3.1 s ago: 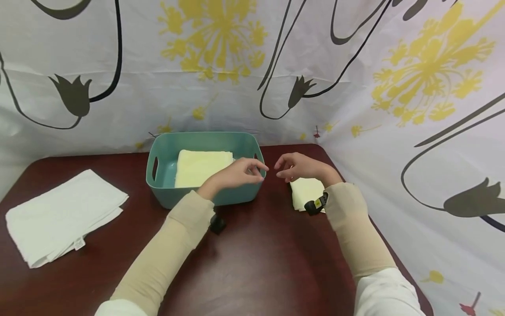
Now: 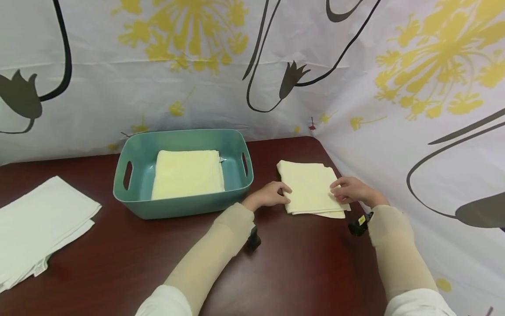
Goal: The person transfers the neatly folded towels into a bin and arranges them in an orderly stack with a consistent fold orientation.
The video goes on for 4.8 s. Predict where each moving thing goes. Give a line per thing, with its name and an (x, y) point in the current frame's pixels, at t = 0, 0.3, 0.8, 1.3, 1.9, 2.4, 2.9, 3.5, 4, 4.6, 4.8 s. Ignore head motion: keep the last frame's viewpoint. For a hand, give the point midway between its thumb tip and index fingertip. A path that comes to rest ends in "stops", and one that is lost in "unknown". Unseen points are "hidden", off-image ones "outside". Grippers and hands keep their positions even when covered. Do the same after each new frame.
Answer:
folded pale yellow towel: (312, 189) (312, 189) (311, 189) (309, 189) (308, 191) (307, 189) (311, 184) (314, 180) (312, 176) (304, 171) (297, 170)
left hand: (295, 197) (297, 195) (297, 194) (296, 194) (292, 194) (292, 191) (294, 187) (297, 182) (295, 177) (286, 172) (280, 170)
right hand: (336, 190) (337, 190) (335, 189) (330, 189) (331, 188) (333, 185) (338, 181) (342, 176) (342, 172) (334, 166) (328, 164)

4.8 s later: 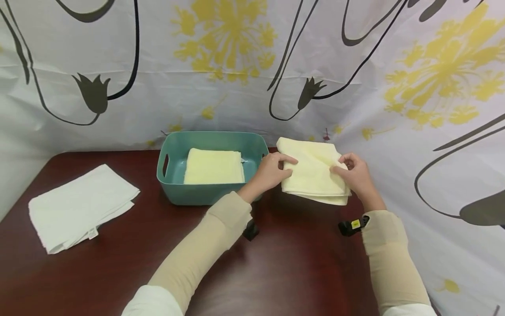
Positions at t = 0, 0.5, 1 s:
folded pale yellow towel: (312, 170) (298, 167) hidden
left hand: (298, 167) (285, 163) unknown
right hand: (340, 165) (326, 162) unknown

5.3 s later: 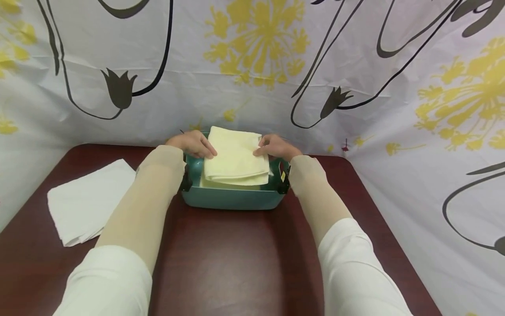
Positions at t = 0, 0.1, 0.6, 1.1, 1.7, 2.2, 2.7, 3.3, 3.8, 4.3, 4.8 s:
folded pale yellow towel: (236, 155) (235, 155) (234, 163) (232, 165) stops
left hand: (218, 155) (217, 156) (217, 164) (213, 169) (212, 172) (214, 175) unknown
right hand: (262, 151) (261, 152) (262, 161) (261, 164) (256, 172) (256, 173) (261, 169) (262, 165) (265, 164) (259, 166) (256, 165)

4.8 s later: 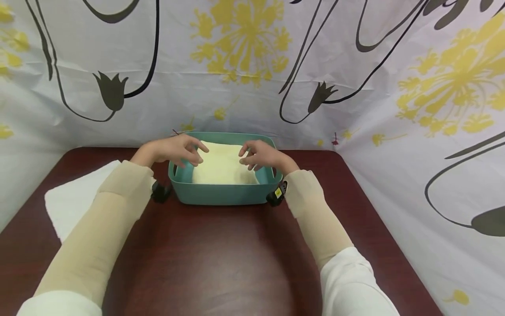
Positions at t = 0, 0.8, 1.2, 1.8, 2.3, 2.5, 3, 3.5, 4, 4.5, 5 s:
left hand: (210, 157) (197, 175) (181, 181) (162, 188) (146, 193) (137, 196) (117, 204) (100, 212) (87, 218) (78, 219) (59, 219)
right hand: (244, 160) (231, 172) (220, 179) (192, 190) (177, 199) (170, 202) (154, 206) (136, 202) (127, 195) (125, 184) (122, 181)

